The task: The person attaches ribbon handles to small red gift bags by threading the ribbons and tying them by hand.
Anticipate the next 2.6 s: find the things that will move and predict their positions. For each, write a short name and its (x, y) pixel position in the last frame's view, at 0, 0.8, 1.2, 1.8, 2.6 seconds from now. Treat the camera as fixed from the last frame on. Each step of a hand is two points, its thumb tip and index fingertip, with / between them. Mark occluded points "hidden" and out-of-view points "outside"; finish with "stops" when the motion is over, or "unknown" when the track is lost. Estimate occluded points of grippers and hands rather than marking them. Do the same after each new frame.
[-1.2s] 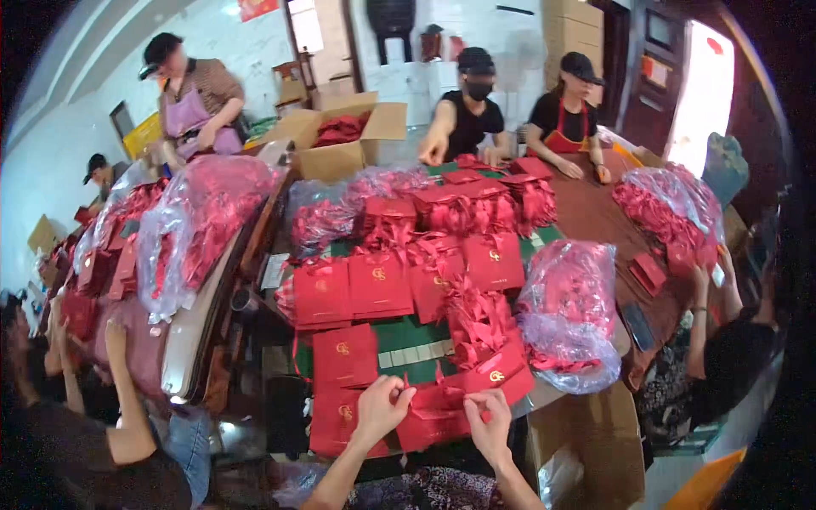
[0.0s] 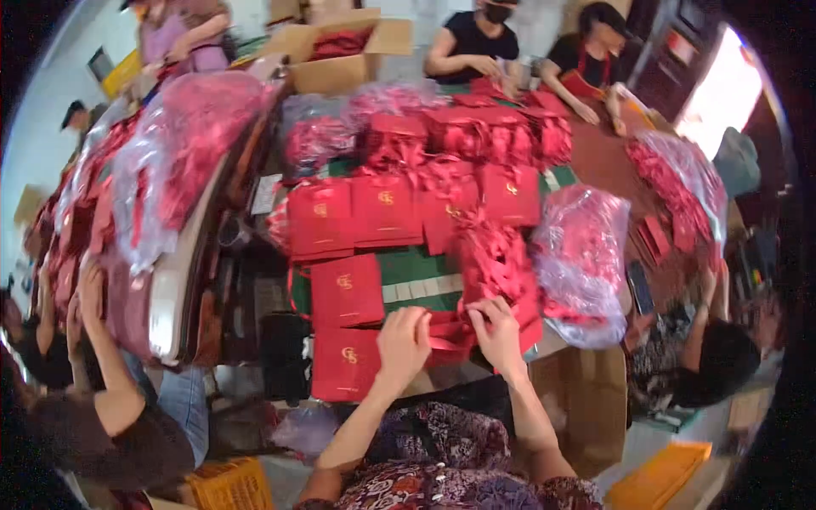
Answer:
small red gift bag with ribbon handles: (444, 342) (426, 352) (422, 368) (413, 373) (424, 326)
left hand: (426, 317)/(422, 316) (421, 327)/(419, 321) (426, 327)/(424, 322) (425, 332)/(423, 324) (426, 352)/(414, 323)
right hand: (474, 313)/(474, 308) (435, 329)/(438, 319) (435, 326)/(435, 314) (439, 326)/(440, 319) (500, 300)/(489, 298)

